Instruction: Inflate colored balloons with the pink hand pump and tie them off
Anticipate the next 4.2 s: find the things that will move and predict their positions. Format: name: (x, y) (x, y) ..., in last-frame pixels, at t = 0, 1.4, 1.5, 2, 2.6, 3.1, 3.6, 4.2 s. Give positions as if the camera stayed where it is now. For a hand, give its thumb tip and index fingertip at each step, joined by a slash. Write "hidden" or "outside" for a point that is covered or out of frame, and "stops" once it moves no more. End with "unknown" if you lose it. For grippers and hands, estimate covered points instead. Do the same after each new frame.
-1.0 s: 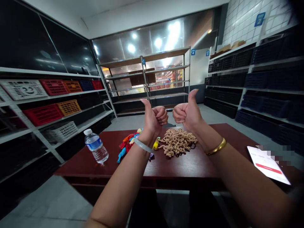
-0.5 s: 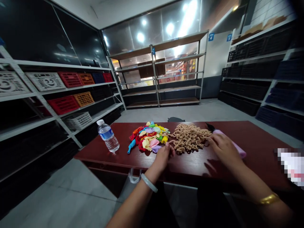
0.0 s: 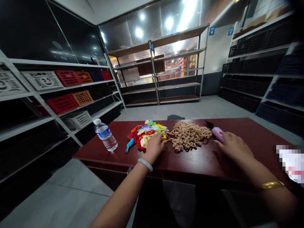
yellow balloon: (164, 137) (164, 111) (163, 110) (157, 114) (157, 114) (160, 114) stops
pink hand pump: (225, 139) (188, 113) (185, 114) (187, 122) (186, 123) (187, 122) stops
left hand: (165, 142)/(163, 138) (164, 114)/(165, 112) (163, 114)/(164, 112) (157, 115)/(158, 113) (160, 113)/(160, 114) (164, 113)/(164, 113) stops
right hand: (215, 139)/(220, 133) (188, 119)/(188, 107) (185, 120)/(185, 109) (186, 127)/(184, 118) (185, 128)/(183, 119) (186, 126)/(185, 119) stops

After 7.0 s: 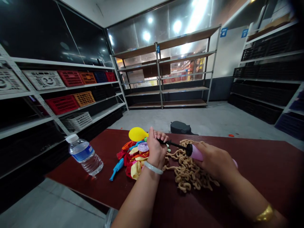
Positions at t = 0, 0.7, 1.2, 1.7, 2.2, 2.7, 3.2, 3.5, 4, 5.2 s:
yellow balloon: (137, 134) (152, 141) (131, 137) (145, 139) (135, 136) (143, 135) (139, 134) (145, 142) (126, 137) (144, 136)
pink hand pump: (201, 154) (204, 159) (209, 150) (200, 157) (210, 152) (201, 155) (208, 154) (202, 157) (209, 151) (208, 155)
left hand: (152, 126)/(155, 137) (170, 132)/(175, 144) (148, 126)/(151, 136) (166, 130)/(171, 143) (154, 126)/(158, 138) (164, 130)/(167, 142) (161, 128)/(163, 140) (169, 133)/(174, 145) (148, 126)/(152, 136) (167, 131)/(171, 142)
right hand: (194, 155)/(191, 142) (194, 157)/(194, 146) (203, 152)/(203, 141) (192, 156)/(191, 145) (202, 153)/(202, 143) (194, 155)/(194, 144) (200, 154)/(200, 143) (194, 156)/(193, 146) (202, 153)/(202, 142) (199, 155)/(199, 143)

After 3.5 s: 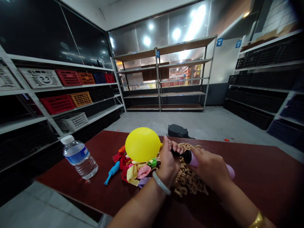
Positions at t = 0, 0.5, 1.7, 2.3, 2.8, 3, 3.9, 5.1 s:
yellow balloon: (143, 144) (124, 140) (142, 138) (120, 138) (138, 146) (125, 134) (127, 137) (118, 135)
pink hand pump: (199, 161) (206, 155) (205, 159) (206, 156) (198, 161) (202, 158) (201, 158) (207, 154)
left hand: (168, 136)/(172, 148) (146, 129)/(150, 139) (165, 134)/(169, 145) (145, 128)/(149, 138) (166, 136)/(172, 147) (151, 130)/(157, 141) (157, 132)/(162, 143) (145, 127)/(150, 138)
right hand: (191, 160)/(191, 150) (199, 157)/(200, 147) (196, 159)/(197, 147) (199, 156)/(199, 145) (190, 160)/(190, 148) (194, 157)/(194, 146) (192, 159)/(191, 146) (200, 156)/(200, 145)

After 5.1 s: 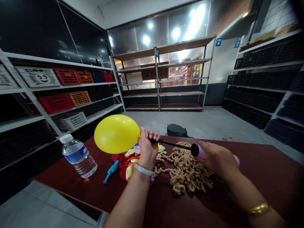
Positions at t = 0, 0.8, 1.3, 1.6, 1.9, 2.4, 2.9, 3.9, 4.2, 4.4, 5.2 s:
yellow balloon: (117, 134) (127, 140) (122, 139) (140, 136) (121, 133) (122, 137) (127, 136) (123, 132) (112, 138) (123, 139) (136, 130)
pink hand pump: (204, 153) (197, 157) (206, 156) (199, 160) (198, 157) (202, 157) (196, 158) (198, 157) (203, 154) (204, 157) (199, 160)
left hand: (144, 127)/(148, 137) (159, 132)/(164, 142) (152, 129)/(157, 139) (168, 136)/(173, 147) (153, 130)/(159, 141) (153, 130)/(157, 140) (159, 132)/(164, 143) (155, 131)/(160, 141) (144, 127)/(148, 137) (154, 130)/(157, 140) (160, 133)/(164, 141)
right hand: (197, 154)/(198, 144) (190, 158)/(189, 146) (197, 156)/(197, 146) (191, 160)/(190, 147) (190, 158)/(190, 145) (194, 158)/(195, 147) (188, 159)/(187, 146) (190, 158)/(189, 146) (197, 156)/(197, 145) (195, 157)/(195, 146) (190, 160)/(184, 147)

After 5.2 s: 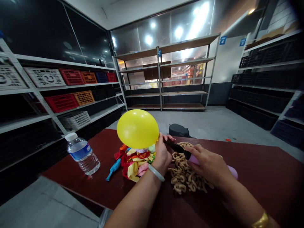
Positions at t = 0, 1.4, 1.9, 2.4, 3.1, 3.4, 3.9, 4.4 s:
yellow balloon: (138, 129) (186, 126) (198, 121) (192, 119) (173, 124) (171, 120) (162, 118) (161, 115)
pink hand pump: (201, 160) (253, 177) stops
left hand: (161, 132)/(165, 140) (187, 148)/(186, 150) (198, 154)/(198, 162) (194, 149)/(197, 154) (168, 131)/(169, 137) (165, 130)/(166, 135) (159, 129)/(161, 133) (157, 128)/(159, 132)
right hand: (192, 160)/(185, 147) (190, 154)/(186, 150) (196, 149)/(193, 152) (191, 148)/(189, 148) unknown

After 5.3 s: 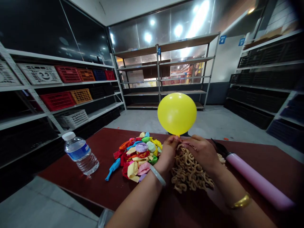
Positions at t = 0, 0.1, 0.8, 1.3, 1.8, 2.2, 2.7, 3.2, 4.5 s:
yellow balloon: (177, 114) (189, 115) (187, 127) (182, 113) (188, 111) (193, 126) (184, 121) (182, 124) (181, 121)
beige string piece: (186, 144) (187, 145) (169, 130) (188, 148) (188, 147) (181, 142) (184, 145) (186, 145) (187, 146)
left hand: (179, 136)/(180, 140) (183, 139)/(184, 142) (189, 144)/(188, 148) (190, 147)/(186, 148) (186, 145)/(183, 143) (180, 136)/(182, 143) (184, 140)/(186, 145) (186, 141)/(189, 147) (187, 143)/(189, 146)
right hand: (185, 144)/(183, 144) (185, 145)/(184, 144) (189, 142)/(183, 137) (186, 143)/(179, 146) (190, 140)/(190, 146) (183, 145)/(182, 146) (186, 143)/(187, 143) (190, 142)/(191, 144) (188, 143)/(190, 144)

